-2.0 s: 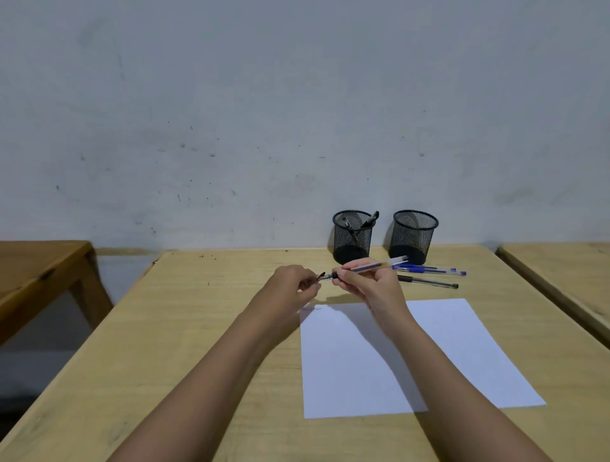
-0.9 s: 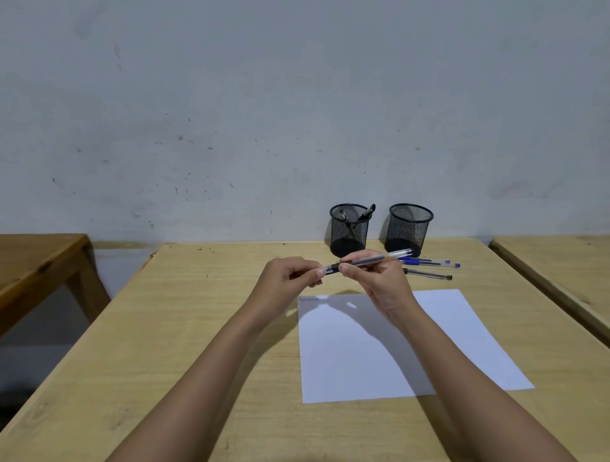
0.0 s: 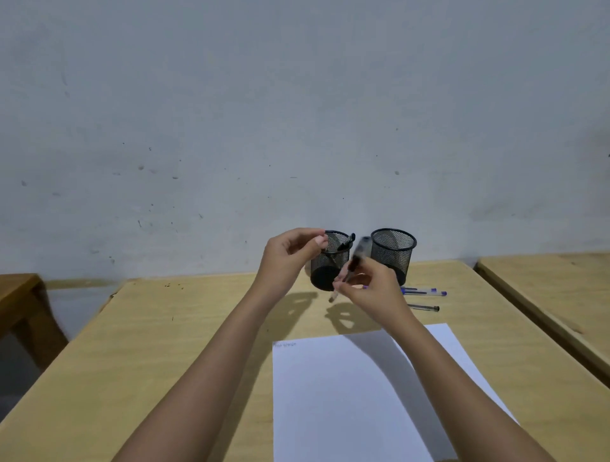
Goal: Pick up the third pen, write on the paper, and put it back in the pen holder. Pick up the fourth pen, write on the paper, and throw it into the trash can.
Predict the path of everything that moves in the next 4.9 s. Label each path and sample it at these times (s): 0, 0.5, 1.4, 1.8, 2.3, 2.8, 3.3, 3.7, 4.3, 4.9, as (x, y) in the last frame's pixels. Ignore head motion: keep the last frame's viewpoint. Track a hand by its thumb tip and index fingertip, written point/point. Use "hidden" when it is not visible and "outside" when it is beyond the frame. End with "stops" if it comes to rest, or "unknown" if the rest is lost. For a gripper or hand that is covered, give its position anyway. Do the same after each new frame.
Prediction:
black gel pen: (350, 269) (356, 237) (340, 253) stops
black gel pen: (412, 306) (412, 306) (396, 302) (383, 299) (353, 299) (351, 292) (414, 283) (371, 308) (330, 313) (328, 325)
clear pen cap with black clip: (363, 244) (373, 229) (352, 243) stops
clear pen cap with black clip: hidden (366, 296) (367, 299) (354, 294) (319, 295) (310, 291) (252, 305) (274, 322) stops
left hand: (321, 241)/(325, 234) (338, 261)/(326, 236) (312, 302)/(298, 284) (311, 302)/(298, 284) (321, 298)/(323, 289) (310, 296)/(315, 289) (245, 302)/(252, 307) (274, 322)/(277, 316) (292, 375)/(281, 332) (294, 383)/(280, 338)
right hand: (337, 283)/(343, 279) (347, 239)/(349, 240) (380, 297)/(376, 291) (367, 298)/(364, 294) (335, 297)/(330, 292) (353, 290)/(355, 287) (394, 272)/(394, 274) (343, 306)/(353, 304) (297, 314)/(303, 307) (301, 333)/(319, 333)

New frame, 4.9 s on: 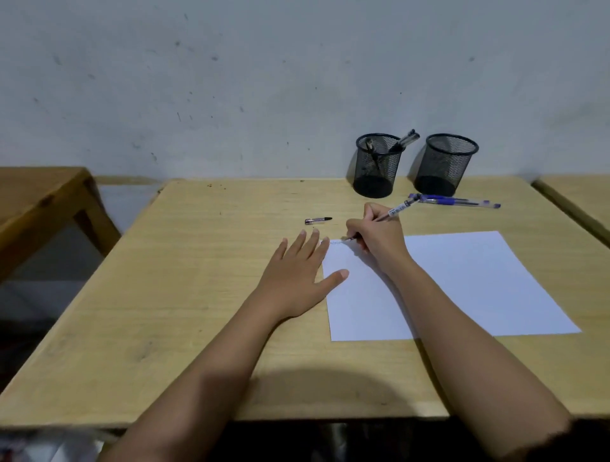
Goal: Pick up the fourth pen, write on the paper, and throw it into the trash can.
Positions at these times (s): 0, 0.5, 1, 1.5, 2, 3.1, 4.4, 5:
black gel pen: (383, 217) (378, 218) (379, 218) (386, 219) (413, 221) (448, 196) outside outside
clear pen cap with black clip: (318, 220) (318, 220) (318, 220) (318, 220) (320, 244) (387, 199) (565, 173) outside
left hand: (343, 270)/(328, 234) (343, 269)/(328, 233) (343, 270)/(327, 234) (343, 269)/(328, 233) (317, 248)/(316, 254) (388, 205)/(387, 192) (547, 147)/(552, 157) outside
right hand: (349, 230)/(370, 228) (347, 230)/(367, 228) (349, 231)/(368, 228) (355, 222)/(366, 224) (383, 225)/(384, 222) (418, 197)/(423, 193) outside outside

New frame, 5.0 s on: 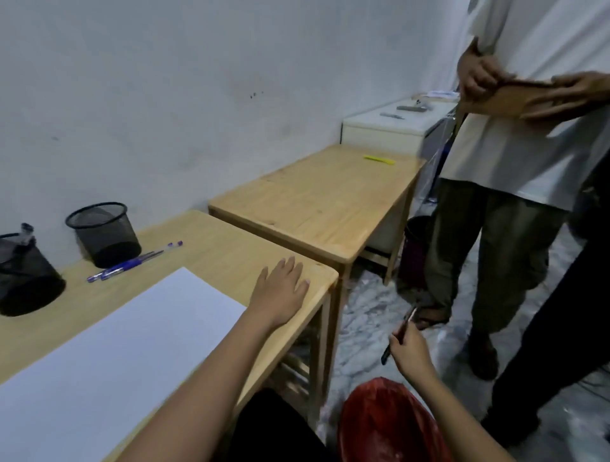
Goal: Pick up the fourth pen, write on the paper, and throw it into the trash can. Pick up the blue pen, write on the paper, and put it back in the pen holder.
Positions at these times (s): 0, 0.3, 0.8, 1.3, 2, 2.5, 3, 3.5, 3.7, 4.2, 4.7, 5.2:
black gel pen: (399, 335) (390, 420) (381, 426) hidden hidden hidden hidden hidden hidden hidden hidden hidden
blue gel pen: (140, 260) (140, 260) (140, 260) (140, 260) (140, 260) (140, 260) (136, 267) (57, 296) (51, 304) (4, 313) outside (85, 251)
clear pen cap with black clip: (411, 316) (388, 394) (374, 405) hidden hidden hidden hidden hidden hidden hidden hidden hidden
clear pen cap with blue clip: (111, 273) (111, 273) (111, 273) (111, 273) (111, 273) (111, 273) (104, 281) (10, 316) (0, 327) outside outside outside
left hand: (307, 274)/(301, 256) (310, 275)/(303, 257) (309, 275)/(304, 256) (309, 276)/(304, 256) (181, 285)/(169, 264) outside outside outside outside outside outside outside
right hand: (392, 333)/(396, 337) (383, 427)/(389, 430) (381, 409)/(395, 417) (406, 394)/(406, 393) (309, 257)/(310, 242) (135, 268)/(126, 271) (121, 276)/(119, 275) (45, 302)/(41, 303) (35, 310)/(31, 311) (10, 312)/(5, 311) (2, 309)/outside (61, 254)/(57, 258)

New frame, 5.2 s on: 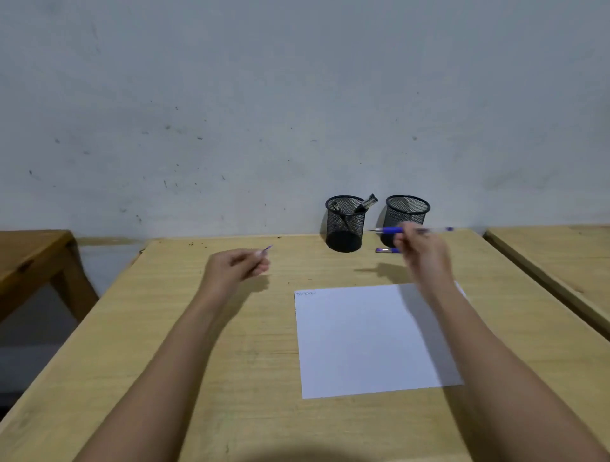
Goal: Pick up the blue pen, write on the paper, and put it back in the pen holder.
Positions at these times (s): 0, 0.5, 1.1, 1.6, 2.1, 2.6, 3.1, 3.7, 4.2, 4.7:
blue gel pen: (411, 231) (394, 256) (350, 261) (351, 266) (349, 265) (347, 266) (348, 266) (348, 265) (353, 260) (367, 254)
clear pen cap with blue clip: (264, 251) (298, 273) (297, 279) stops
left hand: (269, 254)/(274, 257) (298, 272)/(301, 269) (314, 314)/(307, 283) (316, 322)/(304, 286) (316, 323)/(303, 285) (316, 323)/(304, 285) (316, 323)/(304, 285) (316, 323)/(303, 284) (299, 289)/(288, 308) (295, 279)/(292, 289)
right hand: (395, 225)/(394, 227) (375, 251)/(384, 254) (332, 255)/(326, 256) (315, 278)/(330, 276) (317, 283)/(332, 280) (318, 287)/(331, 282) (318, 284)/(333, 281) (319, 284)/(331, 280) (326, 257)/(325, 251) (341, 253)/(337, 249)

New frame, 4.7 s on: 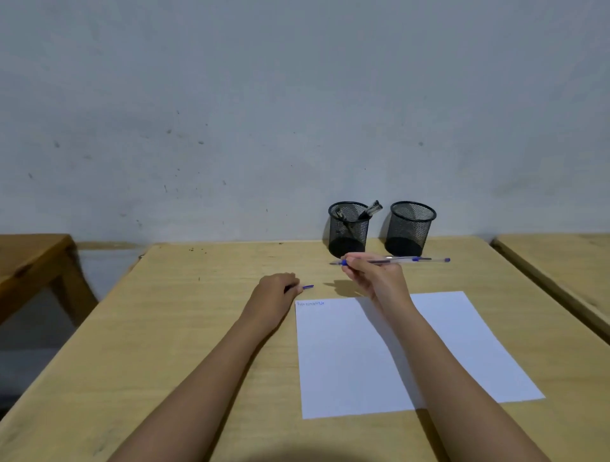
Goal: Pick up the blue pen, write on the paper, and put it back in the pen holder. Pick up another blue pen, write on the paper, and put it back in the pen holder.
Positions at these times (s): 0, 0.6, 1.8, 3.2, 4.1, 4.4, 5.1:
blue gel pen: (376, 261) (384, 259) (403, 262) (452, 200) (422, 220) stops
clear pen cap with blue clip: (300, 288) (331, 267) (347, 265) (470, 185) (439, 210) stops
left hand: (300, 285)/(297, 296) (323, 271)/(326, 261) (342, 268)/(343, 256) (433, 227)/(405, 210) (398, 275)/(384, 251) (394, 278)/(381, 255) (387, 249)/(390, 254)
right hand: (348, 260)/(344, 256) (353, 260)/(352, 255) (378, 263)/(377, 255) (433, 203)/(436, 206) (430, 254)/(428, 244) (429, 257)/(424, 257) (435, 259)/(428, 257)

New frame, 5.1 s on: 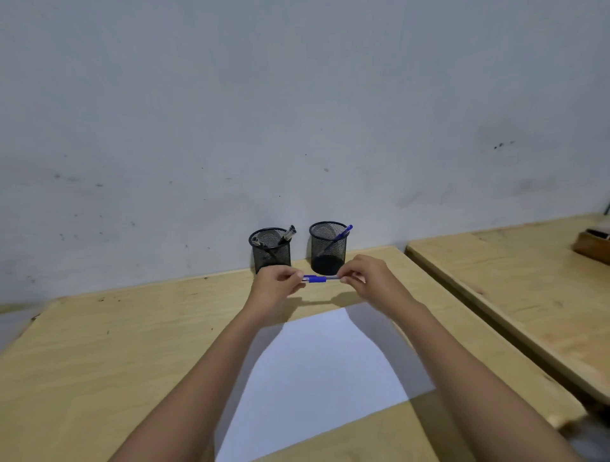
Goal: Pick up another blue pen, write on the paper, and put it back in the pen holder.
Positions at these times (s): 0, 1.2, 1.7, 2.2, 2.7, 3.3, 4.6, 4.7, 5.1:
blue gel pen: (334, 278) (278, 279) (318, 281) (296, 289) (266, 311) (266, 310) (264, 310) (265, 309) (269, 306)
clear pen cap with blue clip: (304, 279) (247, 286) (217, 313) (218, 312) (208, 315) stops
left hand: (300, 274)/(304, 278) (246, 288)/(251, 279) (214, 316)/(217, 312) (213, 310)/(215, 305) (235, 374)/(225, 333) stops
right hand: (343, 277)/(338, 276) (270, 282)/(270, 276) (308, 276)/(308, 278) (288, 284)/(282, 287) (237, 316)/(250, 315) (249, 327)/(262, 321) stops

